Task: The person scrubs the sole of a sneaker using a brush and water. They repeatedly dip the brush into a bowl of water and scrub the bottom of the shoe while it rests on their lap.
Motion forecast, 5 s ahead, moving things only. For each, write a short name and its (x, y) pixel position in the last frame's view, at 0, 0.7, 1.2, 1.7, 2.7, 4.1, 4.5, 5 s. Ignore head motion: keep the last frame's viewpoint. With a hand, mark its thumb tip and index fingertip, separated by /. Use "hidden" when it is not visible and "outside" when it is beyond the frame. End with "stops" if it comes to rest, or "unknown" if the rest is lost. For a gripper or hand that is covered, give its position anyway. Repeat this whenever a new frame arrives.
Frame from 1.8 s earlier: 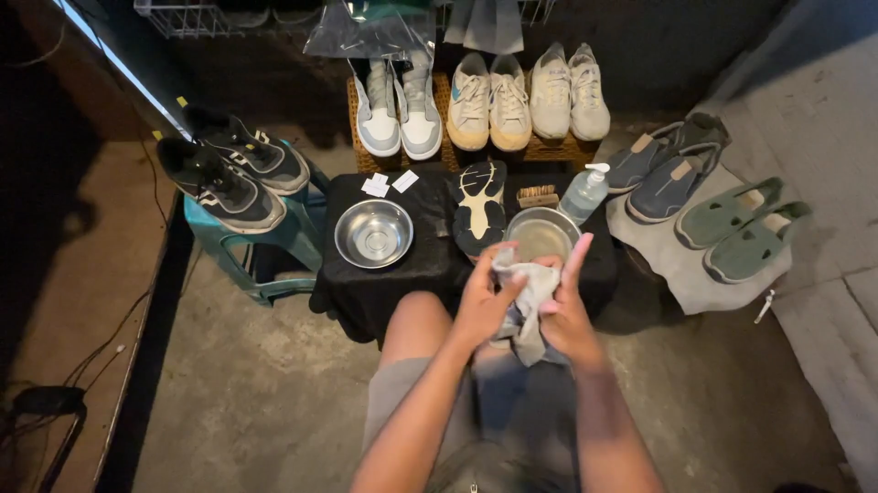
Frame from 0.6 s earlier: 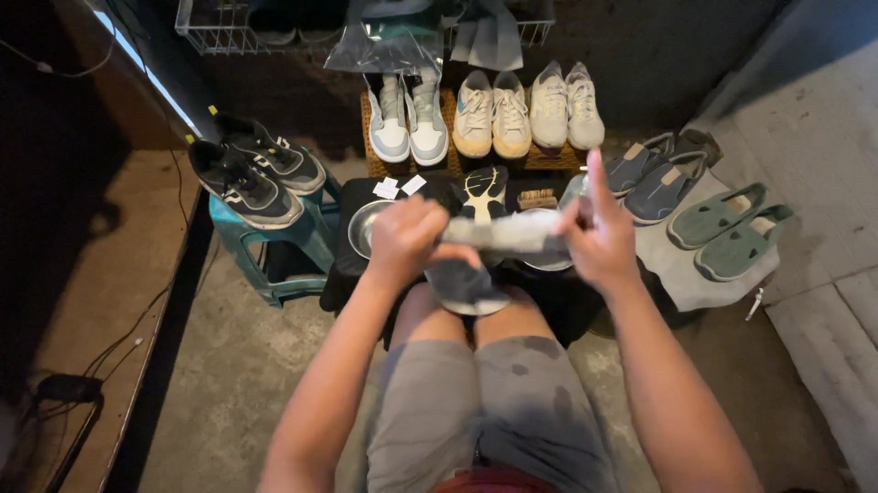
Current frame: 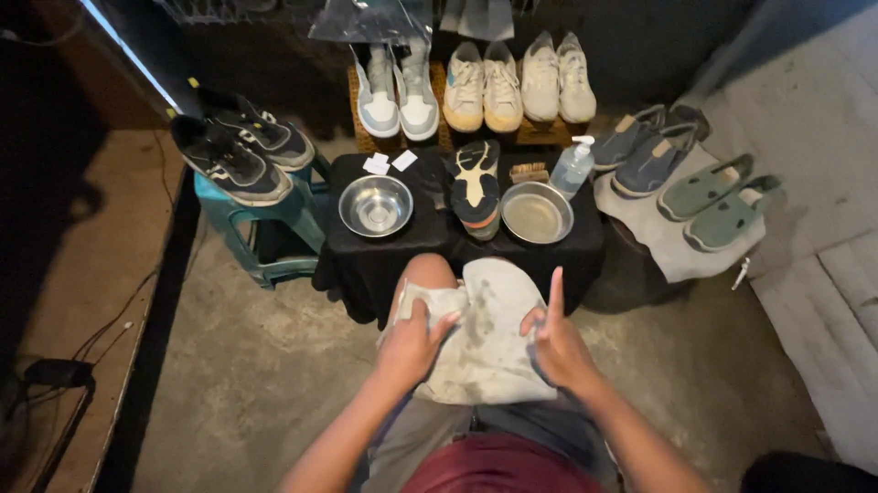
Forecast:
stained light grey cloth: (480, 333) (474, 322) (466, 316) (471, 304) (473, 320) (463, 358) stops
green sneaker with black and cream sole: (475, 185) (475, 185) (475, 185) (475, 185) (475, 185) (476, 169) (470, 167) (468, 173)
left hand: (455, 318)/(426, 310) (411, 258)/(378, 262) (490, 378)/(465, 361) (536, 390)/(517, 328) (448, 311)/(417, 332) (504, 199)/(446, 188) (499, 202)/(440, 192) (499, 225)/(434, 197)
right hand: (539, 327)/(561, 273) (538, 283)/(567, 256) (549, 291)/(577, 271) (545, 319)/(550, 277) (521, 312)/(549, 258) (528, 311)/(544, 277) (531, 311)/(551, 278) (502, 238)/(525, 195)

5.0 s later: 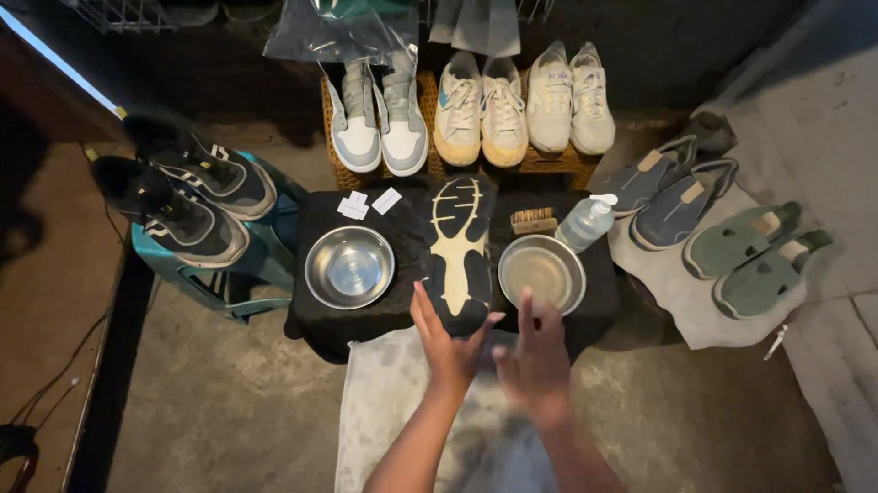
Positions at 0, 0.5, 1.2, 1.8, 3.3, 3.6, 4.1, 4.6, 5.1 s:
green sneaker with black and cream sole: (458, 255) (462, 361) (477, 449) (481, 442) (461, 448) (469, 438) (463, 435) (461, 439) (484, 449)
left hand: (497, 319)/(416, 287) (465, 445)/(380, 376) outside/(403, 389) (460, 442)/(415, 355) (438, 429)/(407, 352) (464, 458)/(418, 359) (476, 481)/(427, 359) (469, 483)/(394, 361) (481, 481)/(414, 350)
right hand: (500, 348)/(531, 295) (471, 416)/(472, 309) (479, 416)/(477, 348) (462, 399)/(454, 343) (489, 401)/(488, 338) (508, 409)/(509, 345) (506, 399)/(515, 343) (512, 400)/(518, 345) (454, 350)/(476, 269)

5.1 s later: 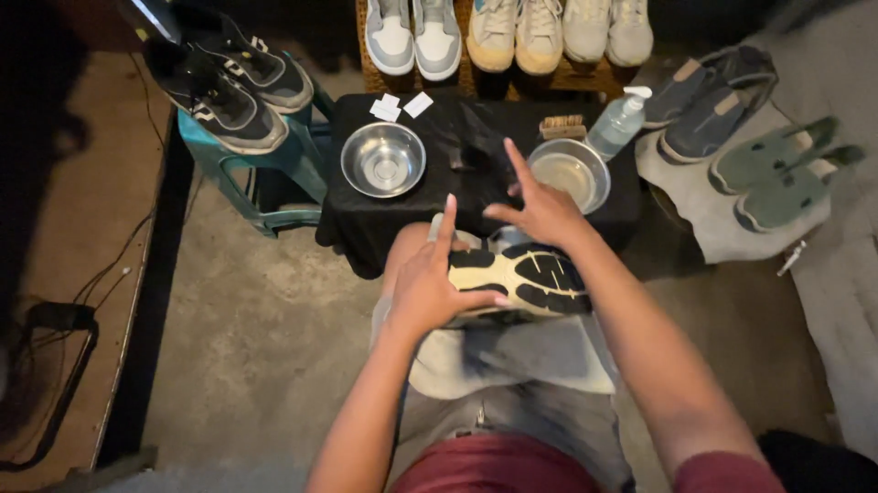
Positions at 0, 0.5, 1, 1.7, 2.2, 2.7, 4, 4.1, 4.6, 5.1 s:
green sneaker with black and cream sole: (510, 281) (503, 260) (505, 267) (511, 271) (503, 266) (500, 257) (512, 275) stops
wooden brush with black bristles: (466, 156) (459, 155) (524, 122) (585, 164) (566, 168) (552, 169) stops
left hand: (506, 306)/(450, 197) (482, 261)/(460, 204) (468, 259)/(452, 241) (487, 319)/(452, 226) (477, 291)/(451, 260) (467, 276)/(441, 249) (507, 285)/(441, 242) (505, 288)/(441, 245) (485, 288)/(447, 247) (469, 264)/(444, 248)
right hand: (483, 216)/(507, 142) (461, 174)/(441, 139) (528, 126)/(530, 112) (590, 151)/(585, 152) (560, 151)/(575, 150) (544, 175)/(561, 157) stops

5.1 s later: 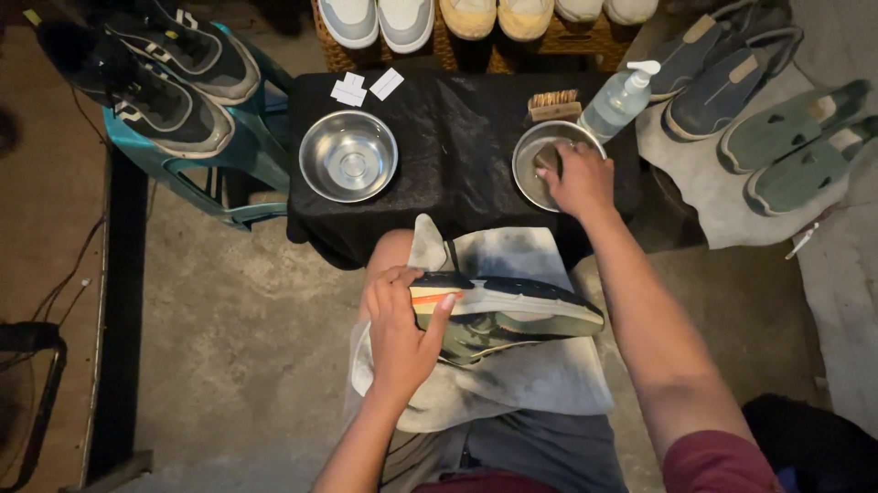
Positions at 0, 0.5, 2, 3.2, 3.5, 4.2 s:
green sneaker with black and cream sole: (502, 314) (499, 314) (496, 320) (495, 314) (497, 315) (473, 314)
wooden brush with black bristles: (550, 162) (578, 134) (594, 131) (579, 130) (566, 143) (483, 250)
left hand: (452, 297)/(422, 276) (439, 293)/(422, 277) (414, 302)/(422, 274) (449, 300)/(420, 245) (436, 286)/(417, 242) (415, 278)/(408, 237)
right hand: (542, 173)/(555, 145) (567, 140)/(594, 112) (585, 131)/(624, 112) (568, 143)/(626, 113) (554, 162)/(575, 123) (473, 269)/(473, 211)

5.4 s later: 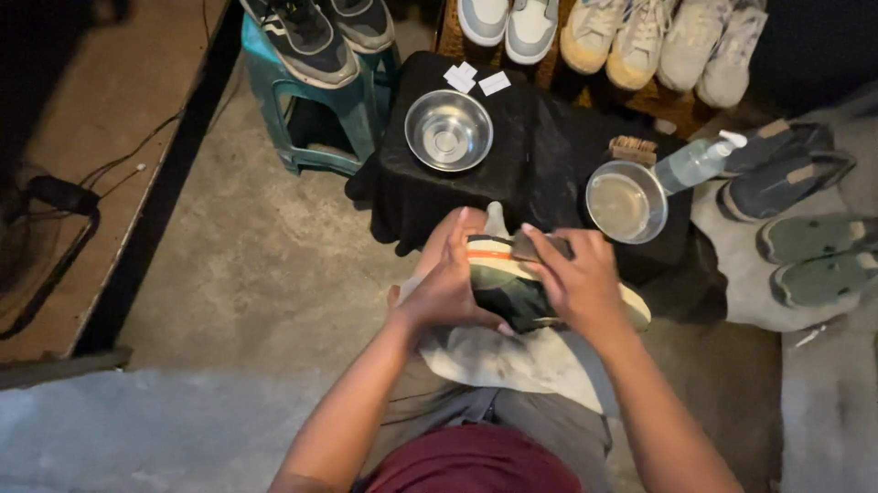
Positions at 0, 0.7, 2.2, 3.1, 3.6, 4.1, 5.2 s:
green sneaker with black and cream sole: (538, 285) (555, 290) (551, 309) (554, 306) (559, 309) (573, 306) (547, 305)
wooden brush with black bristles: (540, 248) (529, 278) (601, 273) (564, 286) (626, 267) (519, 296) (583, 255)
left hand: (506, 339)/(458, 212) (528, 337)/(471, 275) (514, 351)/(480, 288) (517, 352)/(483, 286) (518, 354)/(483, 285) (482, 335)/(494, 262) (472, 295)/(481, 258)
right hand: (530, 265)/(528, 233) (491, 277)/(518, 258) (567, 269)/(580, 267) (531, 273)/(544, 269) (597, 259)/(614, 254) (482, 304)/(496, 286) (556, 251)/(570, 238)

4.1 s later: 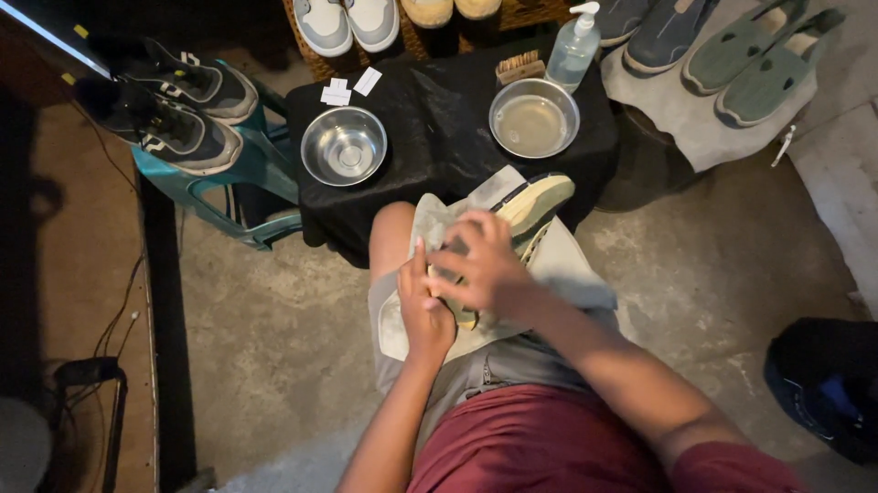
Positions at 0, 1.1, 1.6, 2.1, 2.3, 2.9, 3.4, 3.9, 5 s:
green sneaker with black and cream sole: (502, 244) (482, 255) (489, 248) (490, 247) (492, 244) (490, 251) stops
wooden brush with black bristles: (456, 260) (497, 192) (460, 235) (458, 227) (427, 259) (472, 211) (532, 164) (516, 184) (495, 209)
left hand: (427, 313)/(420, 242) (406, 283)/(410, 244) (388, 280)/(399, 249) (384, 268)/(404, 246) (373, 270)/(394, 245) (386, 266)/(411, 249) (388, 267)/(408, 248) (393, 265)/(408, 249) (389, 266)/(399, 233)
right hand: (427, 284)/(430, 262) (473, 202)/(477, 184) (433, 252)/(438, 241) (434, 244)/(437, 228) (404, 278)/(407, 261) (452, 227)/(451, 210) (510, 177)/(510, 161) (491, 197)/(499, 188) (467, 221)/(477, 209)

